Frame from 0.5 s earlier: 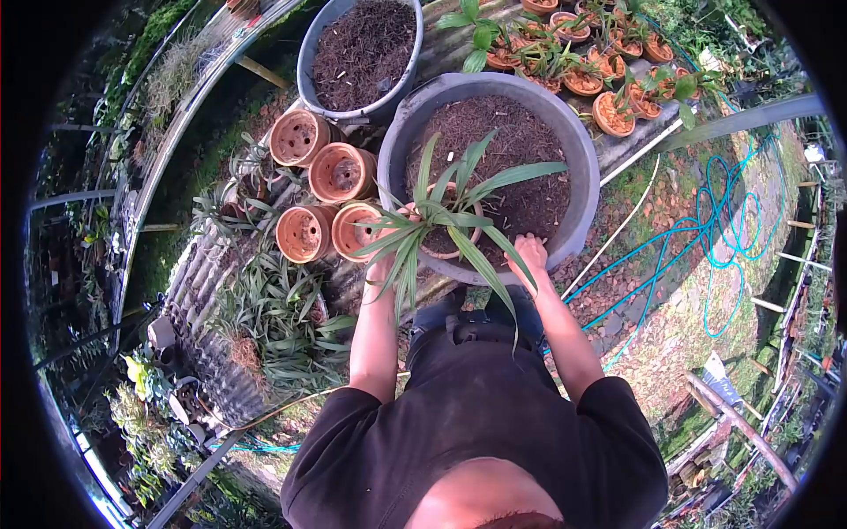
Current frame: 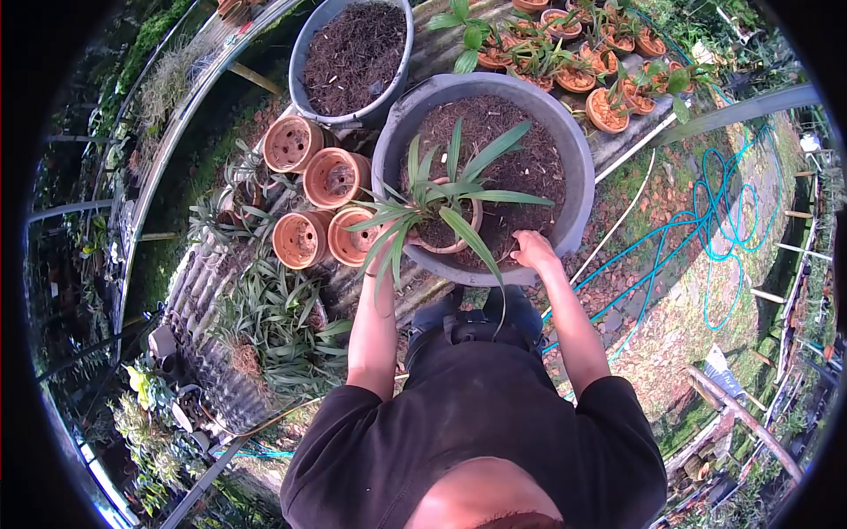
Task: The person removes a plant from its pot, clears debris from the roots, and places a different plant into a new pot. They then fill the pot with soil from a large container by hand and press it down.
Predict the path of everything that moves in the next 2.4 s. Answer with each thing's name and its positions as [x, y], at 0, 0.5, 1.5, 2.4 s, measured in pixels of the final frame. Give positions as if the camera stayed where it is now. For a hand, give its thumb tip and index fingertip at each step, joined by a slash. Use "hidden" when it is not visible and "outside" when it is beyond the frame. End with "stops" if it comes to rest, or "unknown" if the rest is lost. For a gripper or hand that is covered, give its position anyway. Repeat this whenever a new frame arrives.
right hand: [511, 255]/[516, 236] [494, 206]/[481, 196] [470, 215]/[477, 200] [495, 165]/[489, 166]

